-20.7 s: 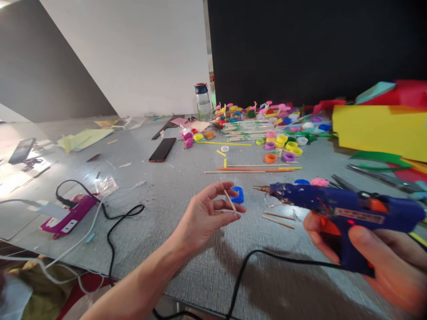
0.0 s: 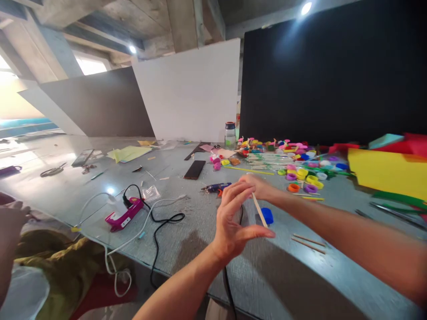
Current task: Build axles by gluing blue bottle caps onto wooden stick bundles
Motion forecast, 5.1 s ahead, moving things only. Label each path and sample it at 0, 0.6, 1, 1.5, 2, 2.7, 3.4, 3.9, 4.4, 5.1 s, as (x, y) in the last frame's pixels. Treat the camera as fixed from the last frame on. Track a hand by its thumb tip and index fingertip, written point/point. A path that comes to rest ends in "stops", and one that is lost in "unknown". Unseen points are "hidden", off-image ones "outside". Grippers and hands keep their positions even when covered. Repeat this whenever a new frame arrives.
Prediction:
short wooden stick: (260, 210) (291, 230) (300, 235) (301, 236) (300, 237) (300, 238) (301, 243) (299, 241) (302, 247) (301, 242)
left hand: (276, 239)/(258, 188) (309, 263)/(295, 209) (317, 266)/(301, 214) (316, 261)/(302, 215) (317, 262)/(302, 217) (318, 267)/(304, 220) (318, 268)/(305, 223) (317, 268)/(301, 219) (319, 274)/(308, 225) (325, 276)/(305, 219)

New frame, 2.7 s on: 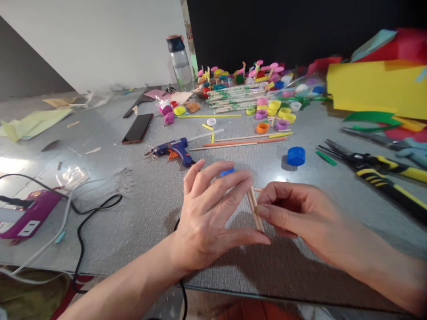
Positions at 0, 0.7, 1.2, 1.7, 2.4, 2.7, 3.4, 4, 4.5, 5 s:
short wooden stick: (254, 209) (254, 215) (251, 215) (255, 220) (255, 211) (254, 223) (248, 214) (249, 202) (252, 197) (248, 196)
short wooden stick: (258, 208) (258, 214) (254, 214) (259, 219) (258, 210) (256, 221) (250, 211) (252, 200) (260, 198) (257, 199)
left hand: (273, 241)/(261, 183) (272, 242)/(262, 187) (271, 245)/(256, 183) (274, 251)/(265, 191) (280, 265)/(261, 183) (253, 201)/(243, 210) (238, 194)/(232, 211) (238, 188)/(238, 176) (268, 233)/(246, 168) (267, 228)/(253, 175)
right hand: (252, 205)/(260, 219) (257, 203)/(266, 221) (260, 229)/(262, 254) (259, 233)/(269, 257) (252, 233)/(268, 249) (252, 234)/(268, 250) (253, 230)/(268, 245) (255, 225)/(273, 239) (254, 222)/(269, 237) (248, 214)/(268, 238)

